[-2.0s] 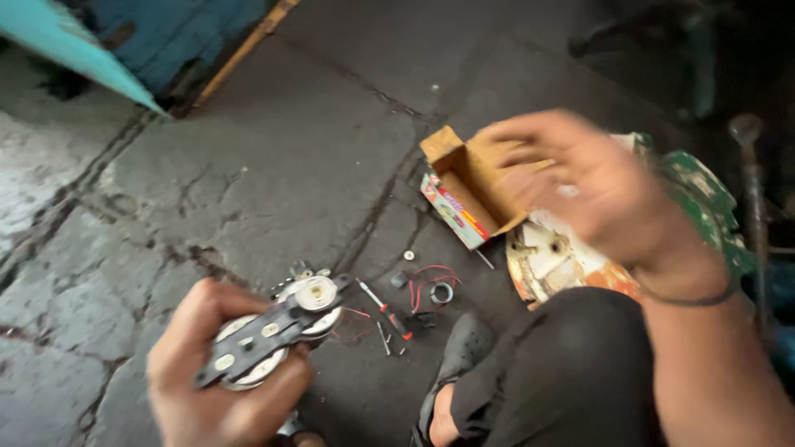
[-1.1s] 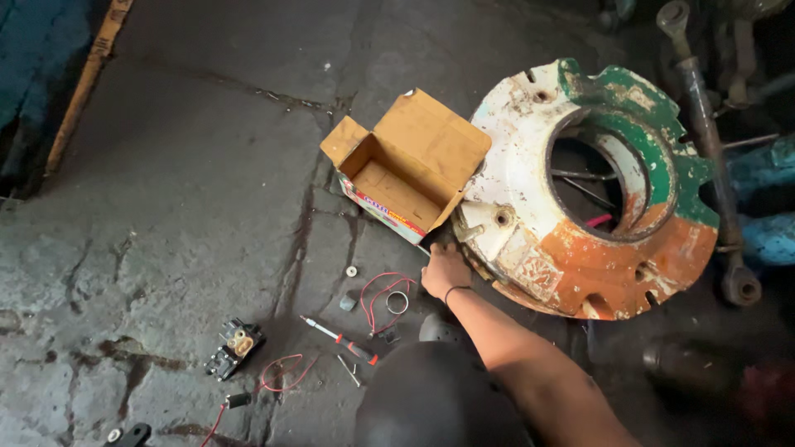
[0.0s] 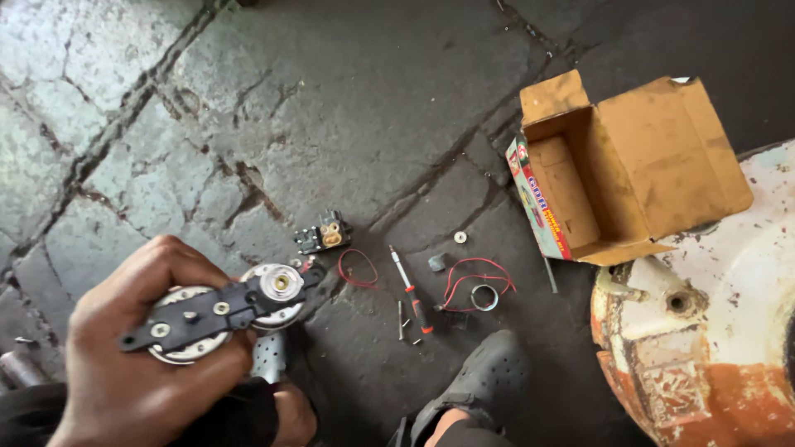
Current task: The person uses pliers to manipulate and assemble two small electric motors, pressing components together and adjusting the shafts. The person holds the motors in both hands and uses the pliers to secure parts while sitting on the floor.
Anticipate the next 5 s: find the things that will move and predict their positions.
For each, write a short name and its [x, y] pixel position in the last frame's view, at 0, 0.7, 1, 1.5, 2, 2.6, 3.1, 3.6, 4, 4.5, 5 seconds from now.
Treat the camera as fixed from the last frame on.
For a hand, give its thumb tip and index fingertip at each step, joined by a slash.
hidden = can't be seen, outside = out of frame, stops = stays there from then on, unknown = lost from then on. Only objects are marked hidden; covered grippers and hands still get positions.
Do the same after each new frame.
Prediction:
twin motor assembly with black bracket: [226, 313] [168, 345] [98, 396] [60, 418] outside [1, 426] outside outside outside outside outside
left hand: [231, 335]/[223, 302] [201, 394]/[180, 373] [131, 406]/[99, 381] [73, 427]/[34, 406] outside [27, 440]/outside [9, 446]/outside outside outside outside outside
right hand: [747, 305]/[744, 312] outside outside outside/[553, 356] outside/[156, 416] outside/[262, 400] outside/[251, 402] outside/[290, 393] outside/[262, 390] outside outside/[207, 413]

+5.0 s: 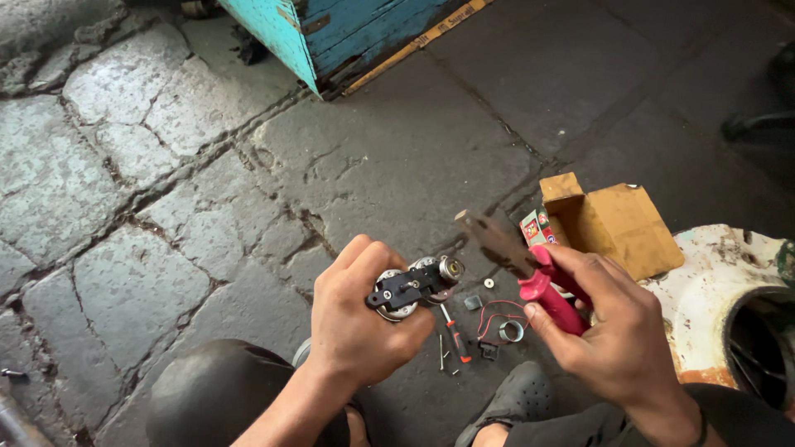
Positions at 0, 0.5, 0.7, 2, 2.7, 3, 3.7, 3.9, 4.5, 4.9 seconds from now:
twin motor assembly with black bracket: [415, 287] [415, 289] [408, 288] [410, 286] [403, 284] [396, 283] stops
pink-handled pliers: [528, 271] [558, 264] [502, 290] [495, 286] [517, 270] [563, 247] [488, 280] [544, 248] [491, 277] [480, 280]
left hand: [418, 300]/[399, 281] [420, 300]/[399, 280] [411, 299]/[394, 282] [416, 298]/[395, 281] [408, 296]/[386, 278] [402, 290]/[379, 279] [400, 293]/[379, 278] [398, 288]/[379, 275] [398, 295]/[377, 280] [400, 295]/[381, 279]
right hand: [531, 306]/[547, 244] [533, 304]/[555, 238] [518, 324]/[517, 262] [509, 321]/[511, 256] [520, 298]/[528, 240] [548, 278]/[570, 224] [502, 313]/[500, 249] [532, 286]/[553, 223] [512, 315]/[504, 247] [498, 328]/[487, 269]

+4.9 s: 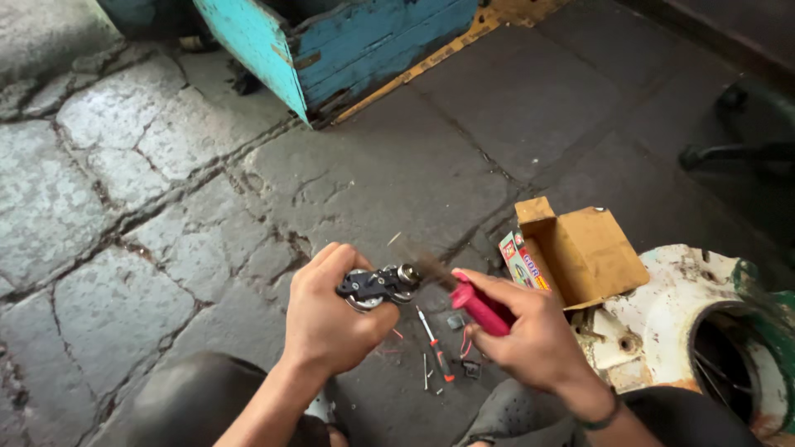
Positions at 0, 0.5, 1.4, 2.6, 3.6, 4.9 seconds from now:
twin motor assembly with black bracket: [379, 286] [372, 285] [371, 284] [362, 265] [401, 308] [431, 305]
pink-handled pliers: [455, 287] [475, 292] [643, 215] hidden [501, 375] [501, 375]
small round metal pulley: [471, 301] [471, 301] [471, 301] [472, 305] [455, 299] [449, 314]
left hand: [381, 299]/[365, 284] [375, 296]/[360, 282] [375, 295]/[361, 276] [377, 282]/[363, 272] [408, 321]/[389, 293] [443, 317]/[425, 293]
right hand: [471, 330]/[460, 276] [473, 329]/[455, 310] [640, 254]/[625, 215] [480, 303]/[476, 292] [455, 321]/[439, 286] [428, 318]/[466, 296]

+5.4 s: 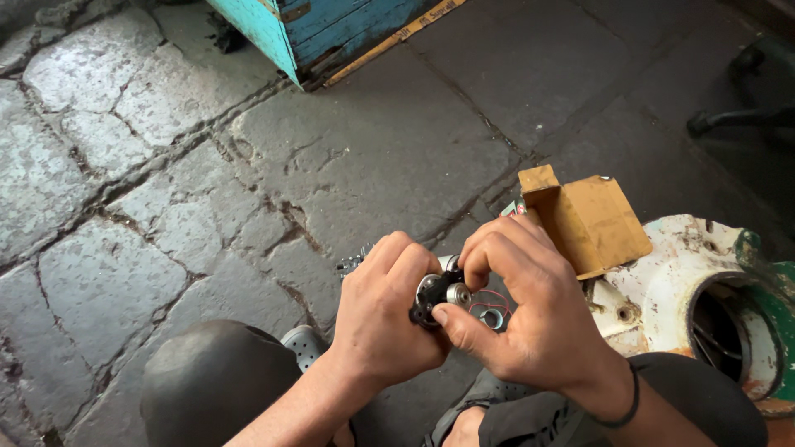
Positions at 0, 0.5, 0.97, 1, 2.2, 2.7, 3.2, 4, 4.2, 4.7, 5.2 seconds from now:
small round metal pulley: [458, 294] [457, 292] [480, 254] [481, 252] [459, 278] [457, 276] [444, 295] [456, 291] [455, 294] [449, 300] [447, 298]
right hand: [442, 312]/[480, 287] [434, 322]/[472, 293] [483, 267]/[472, 246] [488, 262]/[475, 242] [462, 302]/[448, 261] [446, 302]/[448, 257] [441, 320]/[435, 274] [467, 316]/[442, 275] [468, 314]/[440, 279] [466, 320]/[429, 287] [461, 318]/[429, 284]

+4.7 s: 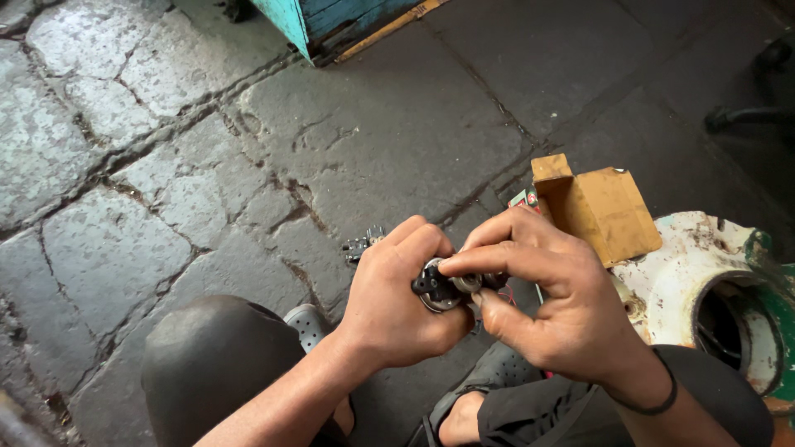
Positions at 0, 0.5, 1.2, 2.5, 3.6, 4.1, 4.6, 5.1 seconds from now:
twin motor assembly with black bracket: [447, 283] [449, 283] [466, 282] [433, 243] [405, 240] stops
pink-handled pliers: [555, 359] [555, 359] [555, 359] [535, 334] [592, 191] [539, 216] [501, 243] [505, 222]
small round metal pulley: [468, 282] [466, 280] [463, 277] [417, 230] [405, 238] [405, 237] [396, 233] [399, 235]
left hand: [463, 295]/[445, 269] [468, 293]/[445, 270] [465, 304]/[450, 272] [436, 263]/[427, 249] [408, 252]/[387, 230] [412, 251]/[393, 230] [407, 247]/[383, 232] [409, 248]/[386, 233]
right hand: [487, 303]/[452, 266] [482, 300]/[452, 264] [607, 257]/[609, 191] [623, 377]/[625, 374] [518, 281]/[581, 191] [496, 303]/[533, 210] [481, 312]/[500, 224] [503, 302]/[524, 211]

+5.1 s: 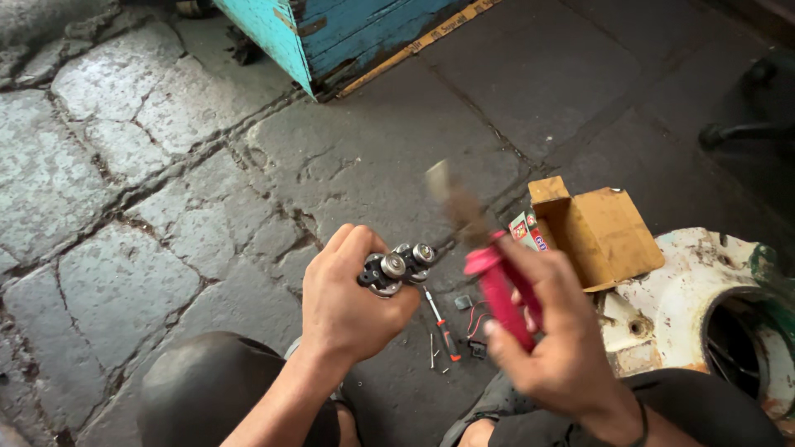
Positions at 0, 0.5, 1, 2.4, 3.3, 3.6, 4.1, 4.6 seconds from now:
twin motor assembly with black bracket: [397, 269] [393, 276] [401, 274] [395, 268] [434, 303] [441, 307] [439, 302] [437, 302]
pink-handled pliers: [486, 252] [443, 278] [490, 245] [516, 251] [548, 255] [512, 263] [521, 258] [531, 257]
small round metal pulley: [393, 264] [394, 269] [400, 270] [383, 261] [416, 290] stops
left hand: [403, 277]/[380, 264] [406, 282]/[392, 255] [408, 285]/[385, 266] [406, 279]/[379, 270] [434, 324]/[422, 307] stops
right hand: [494, 327]/[507, 239] [473, 334]/[482, 260] [487, 317]/[519, 238] [525, 330]/[495, 251] [508, 284]/[525, 254] [474, 310]/[499, 265] [480, 308]/[509, 258] [489, 302]/[514, 262]

